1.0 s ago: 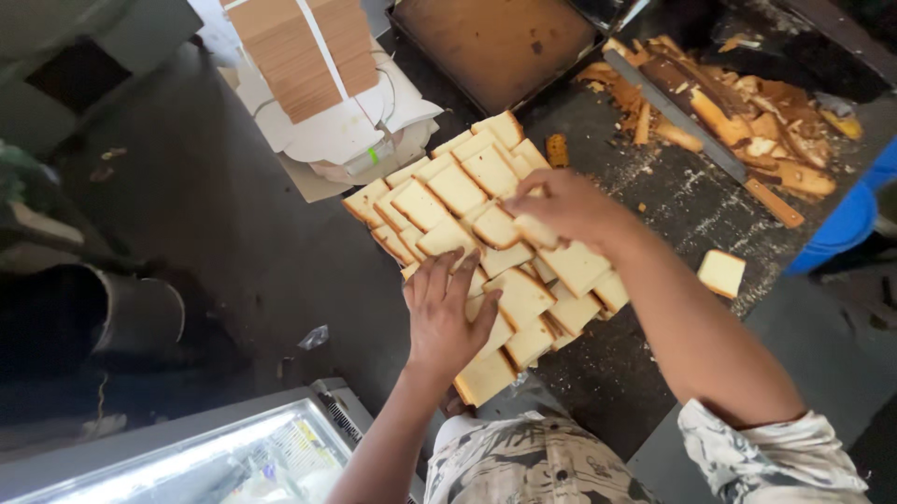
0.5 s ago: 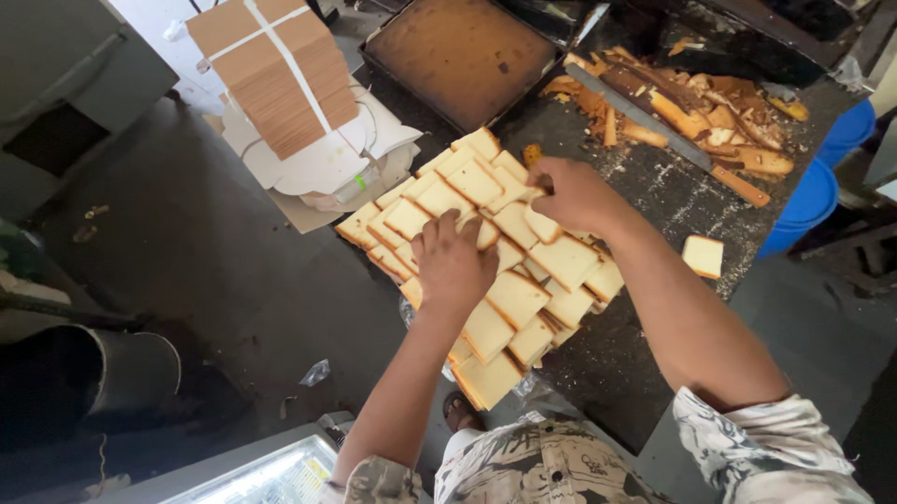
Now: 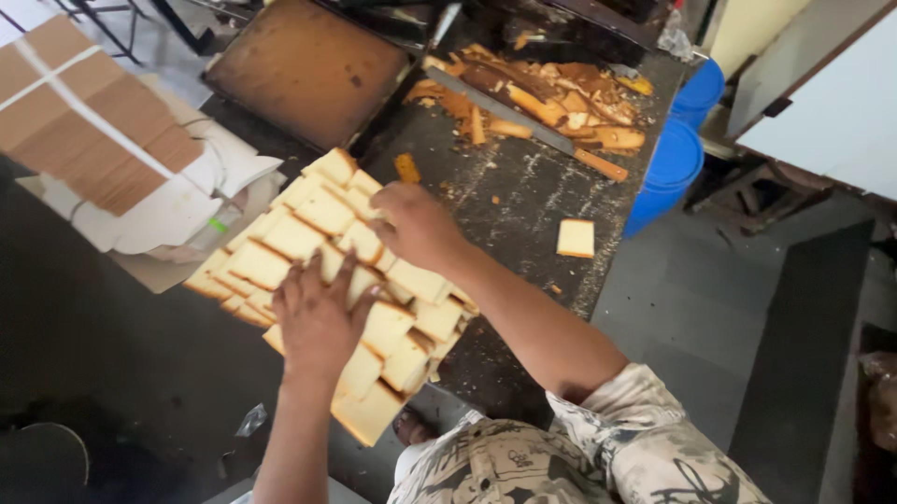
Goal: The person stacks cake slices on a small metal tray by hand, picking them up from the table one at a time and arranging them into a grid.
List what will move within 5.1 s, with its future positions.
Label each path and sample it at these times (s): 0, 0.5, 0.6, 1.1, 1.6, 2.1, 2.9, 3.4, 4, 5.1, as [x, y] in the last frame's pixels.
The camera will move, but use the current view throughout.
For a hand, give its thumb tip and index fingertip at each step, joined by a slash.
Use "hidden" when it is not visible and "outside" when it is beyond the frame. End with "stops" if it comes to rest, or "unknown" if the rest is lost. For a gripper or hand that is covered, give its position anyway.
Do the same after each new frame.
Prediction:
small metal tray stacked with cake slices: [336, 287] [336, 287] [336, 287] [336, 287] [348, 310] [322, 289] [339, 321] [365, 294] [421, 284] [442, 248]
square cake slice: [576, 238] [579, 231] [582, 228] [385, 292] [373, 312] [335, 284] [357, 314] [391, 268] [454, 254] [479, 216]
small cake slice: [364, 241] [362, 262] [362, 262] [362, 262] [374, 257] [353, 233] [361, 254] [367, 223] [408, 225] [434, 185]
left hand: [379, 292]/[352, 253] [363, 267]/[335, 243] [359, 278]/[321, 252] [373, 341]/[346, 314] [290, 388]/[342, 370] [252, 362]/[309, 345] [289, 398]/[342, 372] [319, 399]/[392, 367] [469, 372]/[466, 362] [286, 340]/[303, 332]
right hand: [391, 226]/[387, 212] [590, 248]/[578, 216] [587, 248]/[577, 216] [419, 322]/[402, 266] [505, 360]/[508, 339] [425, 433]/[408, 389] [497, 294]/[486, 256] [522, 271]/[517, 265] [592, 328]/[574, 341] [585, 283]/[563, 268]

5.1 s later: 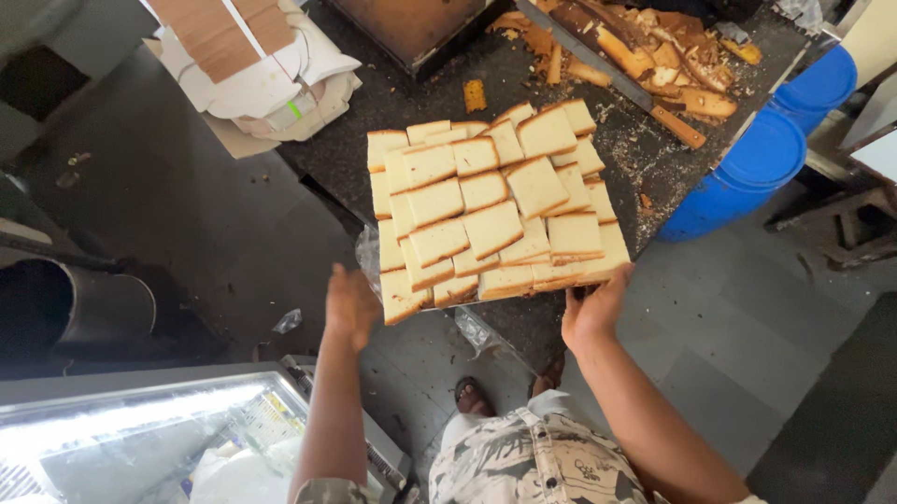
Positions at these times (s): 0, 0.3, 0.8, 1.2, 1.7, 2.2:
small metal tray stacked with cake slices: [493, 210] [496, 212] [479, 277] [440, 296] [428, 292] [406, 282]
square cake slice: [537, 186] [537, 190] [509, 222] [447, 230] [413, 229] [389, 217]
small cake slice: [503, 143] [505, 148] [449, 212] [391, 254] [372, 268] [348, 254]
left hand: [331, 267]/[346, 265] [353, 255]/[414, 258] [411, 375]/[465, 373] [449, 406]/[474, 387] [479, 387]/[491, 375] [351, 433]/[364, 416]
right hand: [631, 272]/[610, 254] [632, 266]/[606, 242] [608, 221]/[573, 208] [510, 180]/[482, 185] [460, 170]/[440, 187] [529, 301]/[493, 289]

